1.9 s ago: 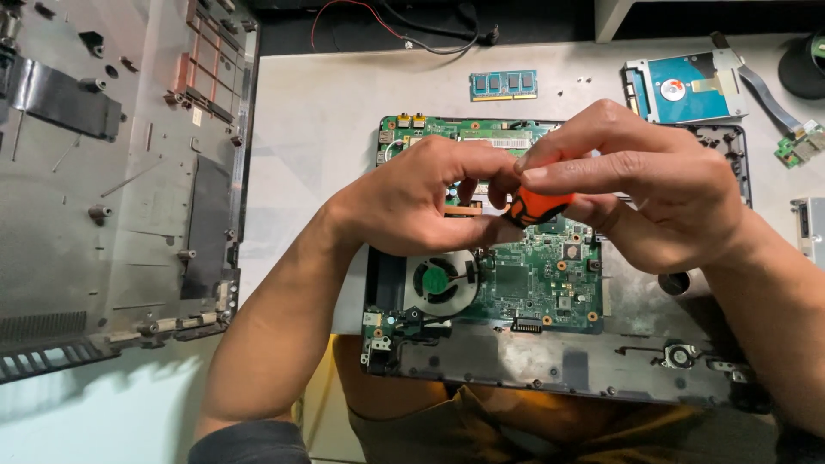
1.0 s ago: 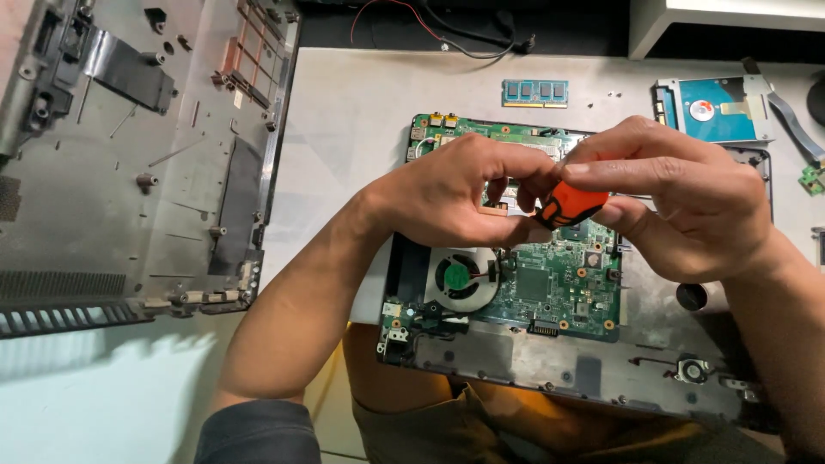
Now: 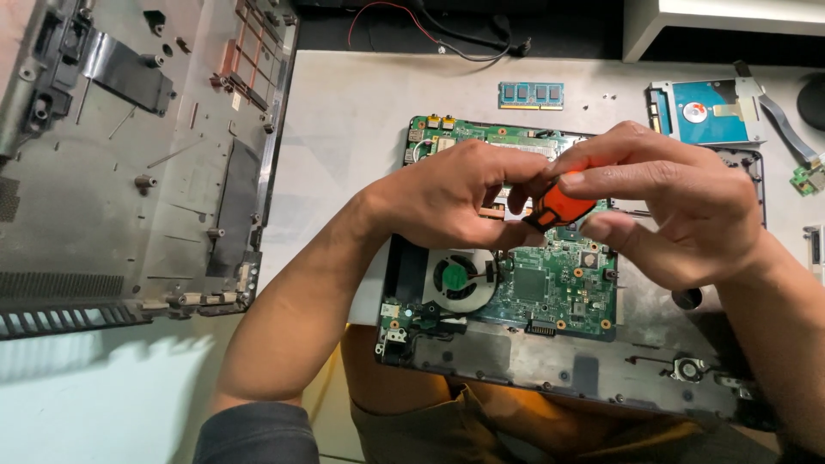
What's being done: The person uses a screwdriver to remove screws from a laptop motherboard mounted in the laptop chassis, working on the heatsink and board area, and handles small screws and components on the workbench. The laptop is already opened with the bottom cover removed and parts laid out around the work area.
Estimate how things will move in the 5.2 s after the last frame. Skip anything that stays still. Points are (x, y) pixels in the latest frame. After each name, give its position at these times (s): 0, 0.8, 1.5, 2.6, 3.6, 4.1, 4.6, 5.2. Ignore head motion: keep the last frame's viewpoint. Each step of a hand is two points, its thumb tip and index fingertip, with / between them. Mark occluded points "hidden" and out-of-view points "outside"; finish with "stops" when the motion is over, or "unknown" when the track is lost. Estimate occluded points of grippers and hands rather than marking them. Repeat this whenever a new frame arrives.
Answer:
orange and black screwdriver: (557, 206) (556, 207) (555, 205) (551, 192) (541, 121) (574, 150) (571, 159) (585, 164)
left hand: (533, 243)/(541, 218) (539, 246)/(535, 210) (533, 242)/(540, 208) (537, 243)/(547, 211) (541, 180)/(539, 150) (569, 189)/(568, 176) (566, 193)/(571, 177) (569, 212)/(586, 164)
right hand: (583, 234)/(576, 192) (579, 238)/(574, 178) (583, 226)/(577, 187) (582, 196)/(574, 174) (582, 186)/(561, 171) (579, 186)/(604, 109) (578, 185)/(600, 127) (591, 180)/(592, 129)

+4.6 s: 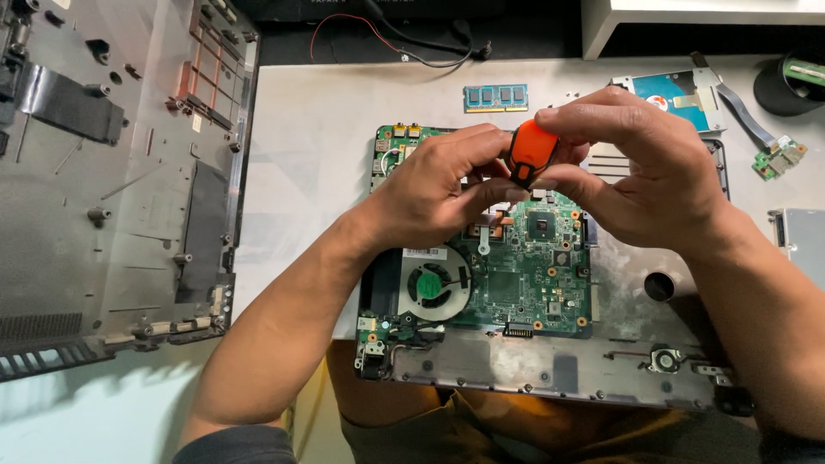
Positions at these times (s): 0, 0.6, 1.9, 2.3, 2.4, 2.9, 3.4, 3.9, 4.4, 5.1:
orange and black screwdriver: (528, 156) (542, 160) (535, 158) (532, 158) (535, 156) (541, 158) (533, 159) (535, 154) (478, 157) (471, 149)
left hand: (526, 191)/(530, 173) (530, 210)/(542, 161) (513, 195)/(533, 158) (526, 215)/(527, 170) (524, 207)/(533, 158) (530, 214)/(533, 166) (531, 211)/(522, 177) (514, 207)/(523, 178) (481, 211)/(475, 176) (470, 199)/(479, 159)
right hand: (539, 181)/(553, 122) (550, 176)/(545, 125) (550, 168)/(547, 130) (540, 183)/(548, 123) (547, 175)/(548, 122) (540, 197)/(549, 123) (535, 202)/(539, 121) (541, 185)/(554, 111) (537, 191)/(543, 115) (537, 193)/(535, 132)

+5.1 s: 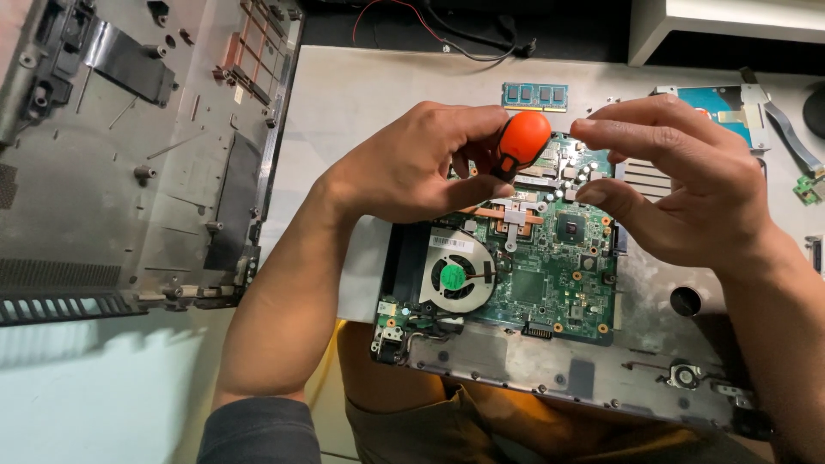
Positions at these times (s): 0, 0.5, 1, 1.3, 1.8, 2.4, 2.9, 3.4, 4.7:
orange and black screwdriver: (520, 146) (533, 161) (543, 171) (544, 164) (553, 161) (591, 145) (593, 152) stops
left hand: (512, 195)/(526, 156) (530, 207)/(502, 170) (540, 223)/(511, 170) (530, 207)/(519, 177) (516, 199)/(520, 171) (482, 203)/(486, 190) (487, 200)/(485, 198) stops
right hand: (576, 197)/(584, 136) (570, 201)/(588, 122) (552, 194)/(580, 148) (554, 187)/(561, 133) (553, 185)/(562, 118) (581, 170)/(616, 86) (585, 177)/(604, 97) stops

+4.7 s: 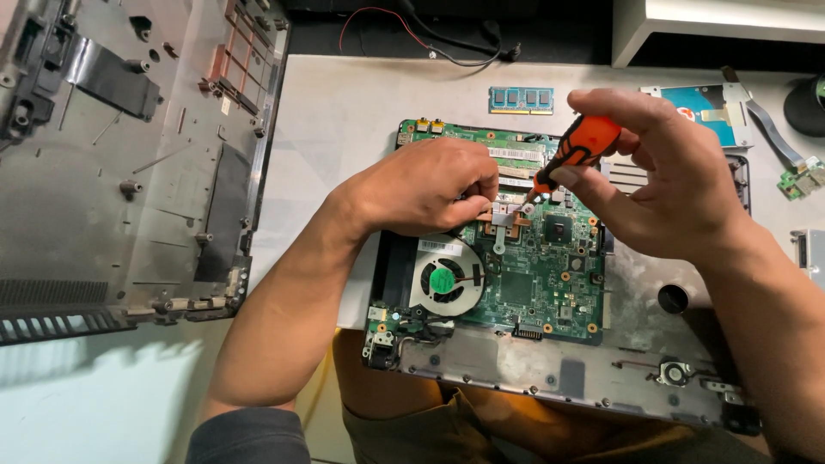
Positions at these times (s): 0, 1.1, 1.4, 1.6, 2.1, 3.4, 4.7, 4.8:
orange and black screwdriver: (572, 153) (589, 148) (589, 149) (590, 151) (595, 149) (571, 171) (591, 181) (591, 187)
left hand: (475, 200)/(470, 198) (520, 243)/(491, 204) (511, 257)/(492, 205) (506, 242)/(493, 205) (525, 254)/(492, 209) (556, 218)/(565, 188) (597, 237)/(639, 122) (605, 245)/(644, 129)
right hand: (569, 176)/(586, 99) (573, 176)/(604, 95) (573, 176)/(603, 97) (575, 176)/(603, 99) (579, 175)/(605, 95) (580, 200)/(579, 127) (608, 188)/(595, 159) (576, 223)/(584, 172)

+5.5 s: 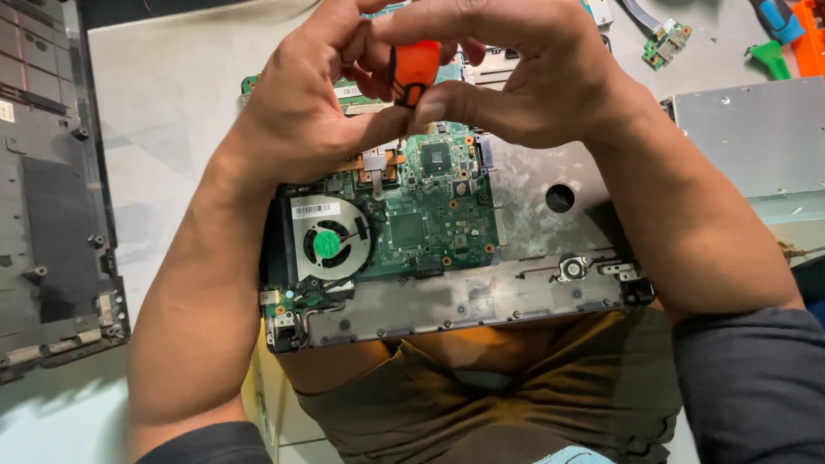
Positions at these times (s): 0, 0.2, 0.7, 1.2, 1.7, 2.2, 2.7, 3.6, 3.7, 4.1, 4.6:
orange and black screwdriver: (411, 77) (412, 72) (395, 71) (392, 74) (394, 77) (398, 87) (402, 79) (385, 67) (380, 67) (365, 76) (361, 75)
left hand: (430, 132)/outside (430, 139)/outside (419, 137)/(403, 2) (405, 148)/(399, 23) (377, 149)/(391, 78) (381, 146)/(400, 50) (383, 151)/(406, 41) (312, 139)/(313, 124) (305, 154)/(302, 145) (308, 146)/(319, 139) (305, 140)/(331, 139)
right hand: (413, 108)/(390, 40) (419, 86)/(397, 39) (420, 92)/(377, 12) (410, 83)/(379, 16) (409, 107)/(373, 16) (411, 113)/(370, 29) (410, 106)/(374, 22) (405, 93)/outside (400, 91)/outside (384, 103)/(364, 6) (382, 102)/(367, 4)

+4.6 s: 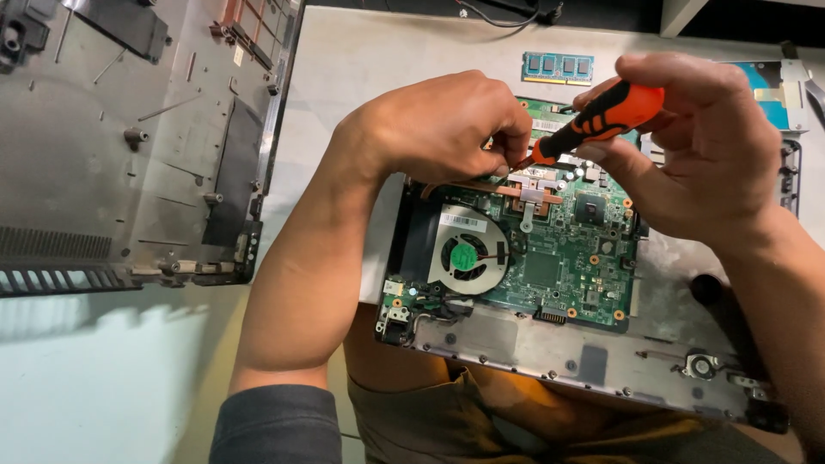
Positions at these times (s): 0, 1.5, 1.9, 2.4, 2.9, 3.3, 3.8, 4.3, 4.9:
orange and black screwdriver: (588, 125) (570, 128) (568, 135) (564, 129) (554, 128) (558, 116) (648, 94) (637, 85) (567, 104)
left hand: (490, 161)/(513, 168) (513, 171)/(526, 158) (545, 212)/(519, 140) (520, 181)/(523, 155) (532, 204)/(507, 136) (498, 188)/(504, 159) (498, 173)/(495, 150) (404, 232)/(397, 212) (417, 263)/(420, 213)
right hand: (588, 153)/(640, 70) (581, 143)/(589, 82) (556, 171)/(588, 78) (569, 153)/(590, 81) (561, 165)/(599, 73) (555, 146)/(587, 49) (668, 85)/(649, 59) (661, 46)/(635, 45) (567, 139)/(551, 58)

